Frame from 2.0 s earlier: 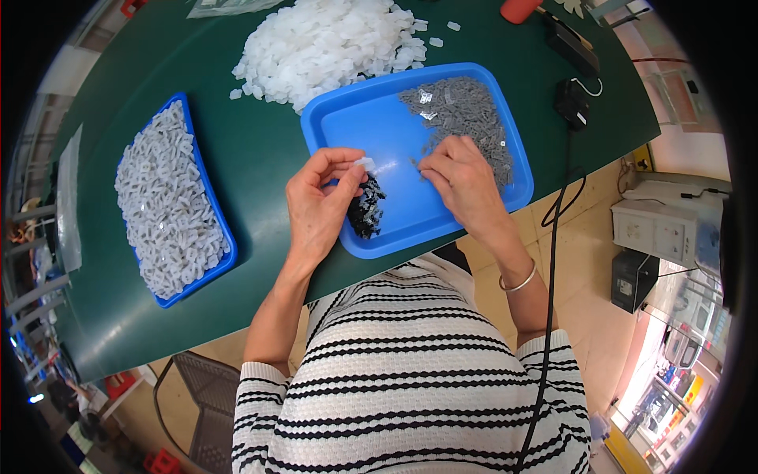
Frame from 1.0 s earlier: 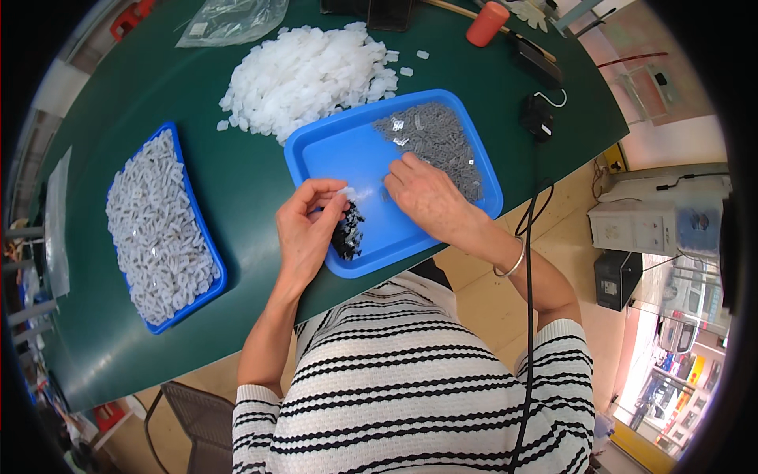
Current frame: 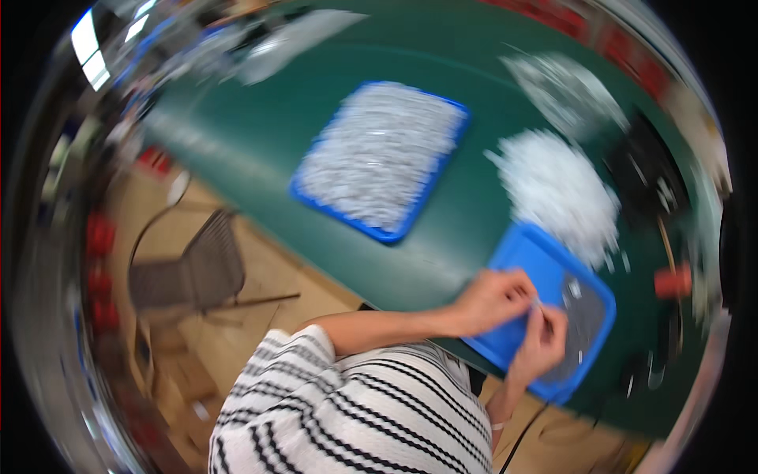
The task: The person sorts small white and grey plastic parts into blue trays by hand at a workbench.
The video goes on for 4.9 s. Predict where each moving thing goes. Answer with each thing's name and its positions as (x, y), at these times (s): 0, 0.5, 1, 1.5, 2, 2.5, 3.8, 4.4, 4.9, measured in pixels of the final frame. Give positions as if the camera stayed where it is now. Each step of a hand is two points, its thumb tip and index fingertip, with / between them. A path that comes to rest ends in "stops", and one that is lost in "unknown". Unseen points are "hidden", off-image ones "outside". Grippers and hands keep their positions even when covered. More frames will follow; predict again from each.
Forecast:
translucent white plastic shell: (535, 302) hidden hidden hidden (519, 319) (500, 324) (518, 298) (521, 305) (517, 309)
left hand: (527, 301)/(526, 297) (525, 307)/(522, 301) (532, 303)/(527, 297) (530, 314)/(525, 307) (512, 321)/(513, 315) (493, 324)/(499, 317) (515, 295)/(522, 291) (514, 305)/(520, 298) (510, 309)/(516, 304)
right hand: (534, 310)/(538, 310) (536, 301)/(539, 299) (536, 292)/(538, 288) (537, 299)/(541, 289) (517, 326)/(532, 311) (496, 330)/(520, 312) (537, 326)/(539, 322) (525, 313)/(524, 313) (520, 312)/(520, 316)

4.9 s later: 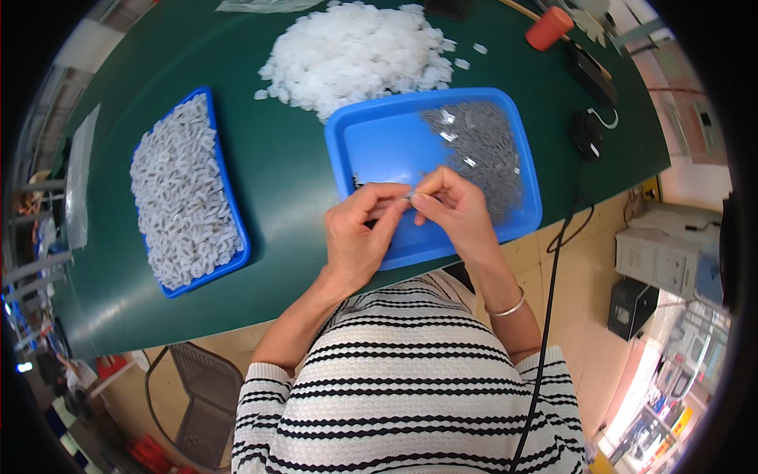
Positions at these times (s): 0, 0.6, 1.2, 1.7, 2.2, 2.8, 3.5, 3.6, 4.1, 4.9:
translucent white plastic shell: (410, 196) (225, 156) hidden hidden hidden hidden hidden hidden hidden hidden
translucent white plastic shell: (261, 94) (261, 94) (261, 94) (266, 116) (356, 177) (382, 174) (397, 172) (397, 173) (404, 176) (404, 186)
left hand: (402, 203)/(403, 192) (219, 167)/(221, 156) (240, 110)/(241, 97) (266, 108)/(268, 105) (349, 178)/(356, 165) (375, 175)/(376, 160) (391, 180)/(387, 173) (391, 180)/(387, 173) (394, 186)/(391, 177) (398, 195)/(398, 182)
right hand: (414, 196)/(420, 198) (419, 184)/(417, 180) (391, 186)/(392, 180) (416, 168)/(410, 160) (406, 161)/(406, 158) (413, 184)/(406, 175) (404, 182)/(406, 178) (404, 181)/(407, 179) (405, 182)/(412, 164) (405, 196)/(410, 157)

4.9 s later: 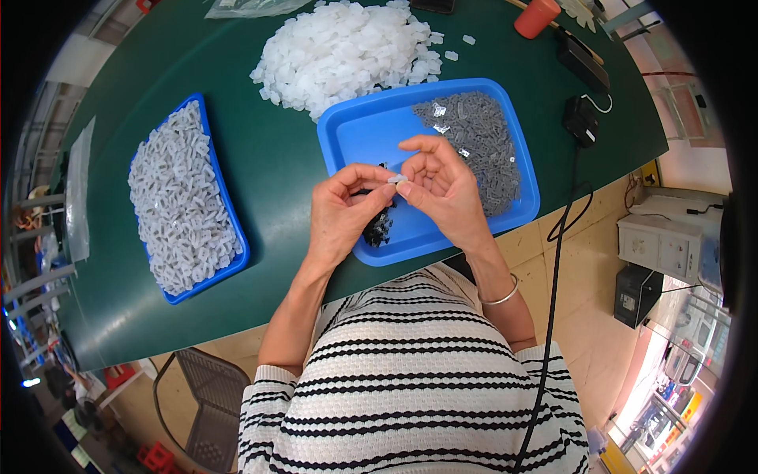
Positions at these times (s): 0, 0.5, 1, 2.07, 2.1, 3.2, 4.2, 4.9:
translucent white plastic shell: (397, 179) (397, 180) (389, 204) (386, 172) (389, 172) (397, 172) (399, 174) (392, 194)
left hand: (392, 188)/(391, 175) (394, 187)/(392, 179) (383, 209)/(386, 198) (384, 176)/(387, 167) (386, 175)/(389, 167) (390, 171)/(396, 162) (394, 180)/(397, 168) (378, 195)/(385, 181)
right hand: (399, 189)/(402, 149) (401, 190)/(402, 146) (392, 210)/(387, 169) (457, 162)/(455, 157) (456, 161)/(456, 156) (460, 173)/(452, 160) (417, 177)/(410, 153) (392, 206)/(391, 178)

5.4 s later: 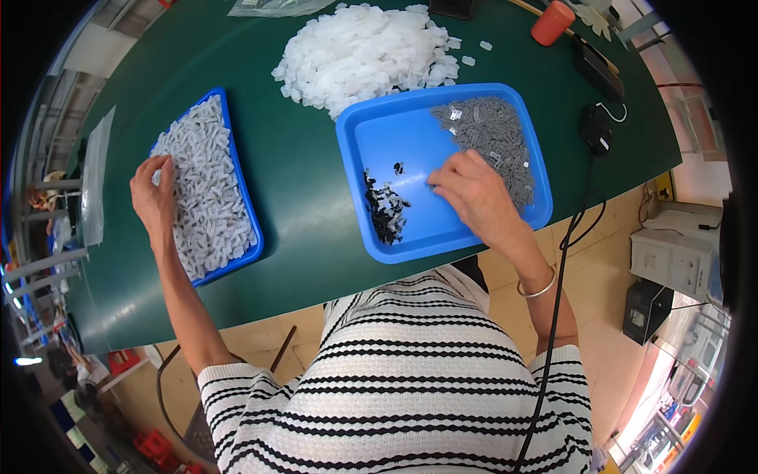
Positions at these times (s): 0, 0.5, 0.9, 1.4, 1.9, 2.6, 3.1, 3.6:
translucent white plastic shell: hidden hidden (270, 94) (305, 128) (354, 179) (371, 175) (377, 176) (391, 171)
left hand: (167, 162)/(164, 157) (288, 103)/(287, 86) (299, 123)/(299, 119) (271, 105)/(266, 102) (348, 175)/(350, 168) (365, 180)/(370, 164) (376, 180)/(380, 164) (390, 173)/(386, 167)
right hand: (448, 191)/(439, 183) (423, 176)/(420, 171) (418, 186)/(414, 180) (442, 173)/(438, 166) (423, 172)/(422, 170) (424, 177)/(419, 169) (423, 174)/(421, 170) (428, 171)/(421, 166)

